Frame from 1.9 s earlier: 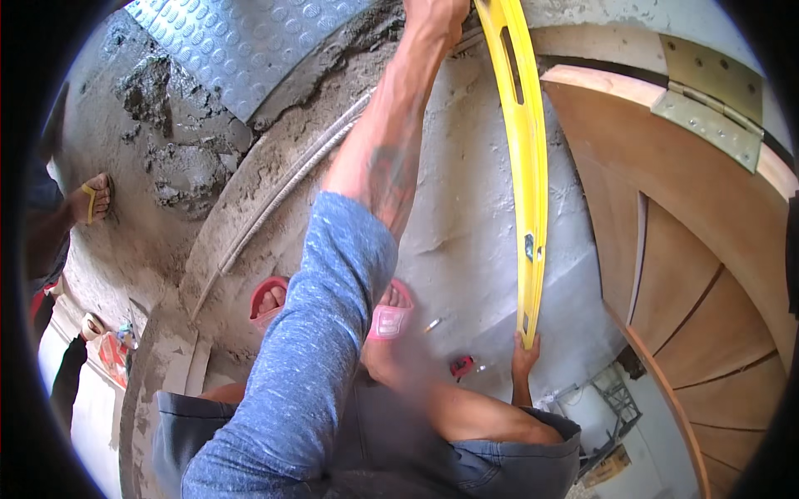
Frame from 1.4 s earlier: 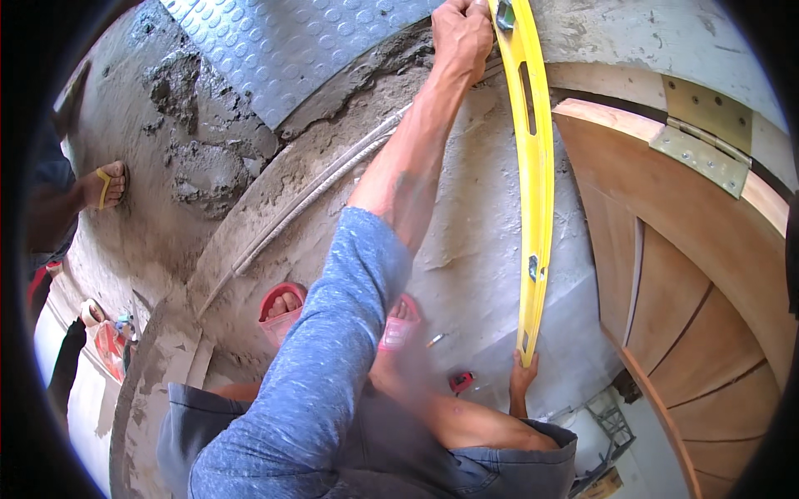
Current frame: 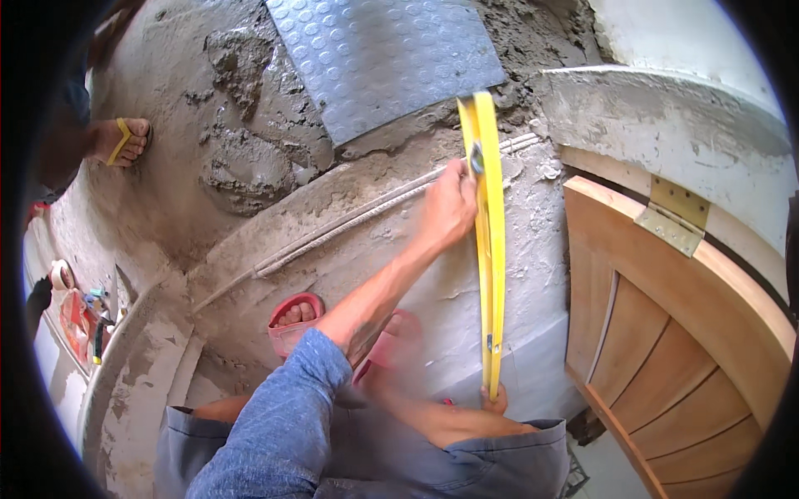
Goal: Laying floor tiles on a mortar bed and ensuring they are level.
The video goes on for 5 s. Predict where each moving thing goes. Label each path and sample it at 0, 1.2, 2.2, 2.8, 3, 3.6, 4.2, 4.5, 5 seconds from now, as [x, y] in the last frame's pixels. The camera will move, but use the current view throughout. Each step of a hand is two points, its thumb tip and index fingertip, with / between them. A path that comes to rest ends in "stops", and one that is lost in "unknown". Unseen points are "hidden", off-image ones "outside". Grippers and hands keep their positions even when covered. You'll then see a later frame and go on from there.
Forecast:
yellow spirit level: [492, 256] [506, 303] [521, 305] [526, 283] stops
gray studded floor tile: [381, 56] [381, 56] [381, 56] [383, 40] [371, 37] [382, 35] [391, 34] [355, 52] [372, 40]
left hand: [472, 172]/[468, 166] [522, 109]/[519, 117] [319, 227]/[318, 219] [319, 107]/[302, 109] [316, 103]/[302, 109] [340, 121]/[333, 130] [91, 95]/[60, 130] unknown
right hand: [485, 383]/[493, 378] [484, 375]/[489, 373] [497, 299]/[509, 288] [482, 71]/[494, 62] [462, 54]/[478, 48] [484, 61]/[497, 64] [476, 65]/[490, 66] [457, 61]/[466, 68] [471, 64]/[489, 61]

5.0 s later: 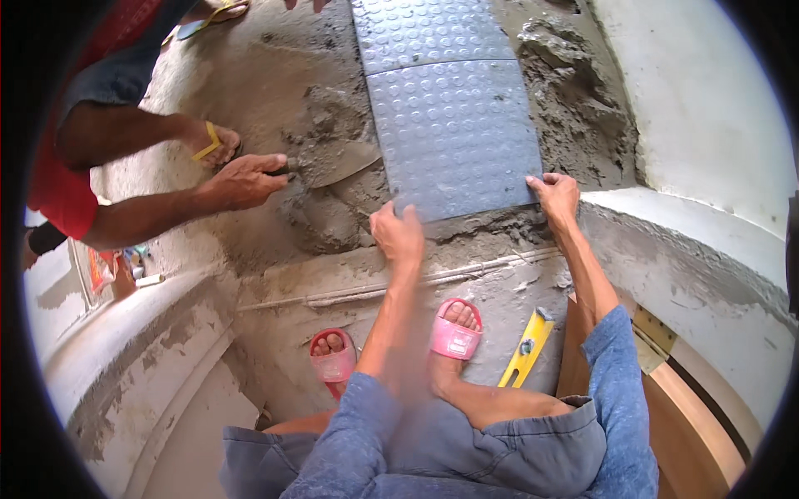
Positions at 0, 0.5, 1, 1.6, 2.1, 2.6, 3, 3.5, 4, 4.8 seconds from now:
gray studded floor tile: [456, 140] [457, 138] [457, 139] [455, 138] [458, 141] [458, 141] [458, 141] [459, 137] [433, 145] [170, 278]
left hand: [404, 200]/[387, 196] [409, 191]/[392, 207] [407, 188]/[389, 207] [417, 190]/[392, 206] [506, 257]/[501, 246] [484, 270]/[481, 266] [429, 220]/[407, 215] [411, 175]/[392, 183] [373, 175]/[344, 212] [132, 295]/[139, 307]
right hand: [530, 175]/[547, 173] [526, 171]/[546, 180] [525, 171]/[544, 180] [521, 170]/[545, 178] [494, 191]/[505, 180] [493, 262]/[495, 252] [504, 235]/[514, 222] [532, 175]/[545, 173] [554, 164]/[555, 173] [321, 244]/[325, 222]

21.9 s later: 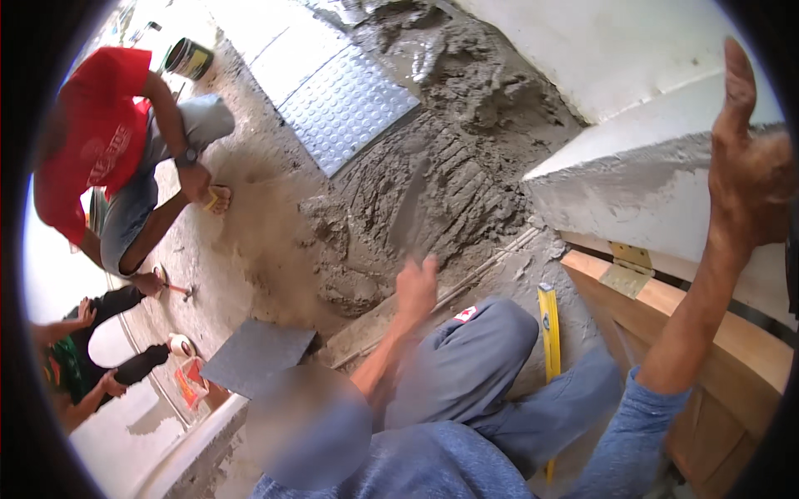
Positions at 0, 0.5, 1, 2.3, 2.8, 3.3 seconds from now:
pointed masonry trowel: [407, 218] [417, 194] [317, 226] [362, 175] [258, 251] [145, 349]
left hand: [434, 251]/[424, 260] [424, 234]/[411, 240] [338, 247]/[322, 240] [354, 192]/[345, 190] [269, 268]/[270, 277] [160, 336]/[163, 339]

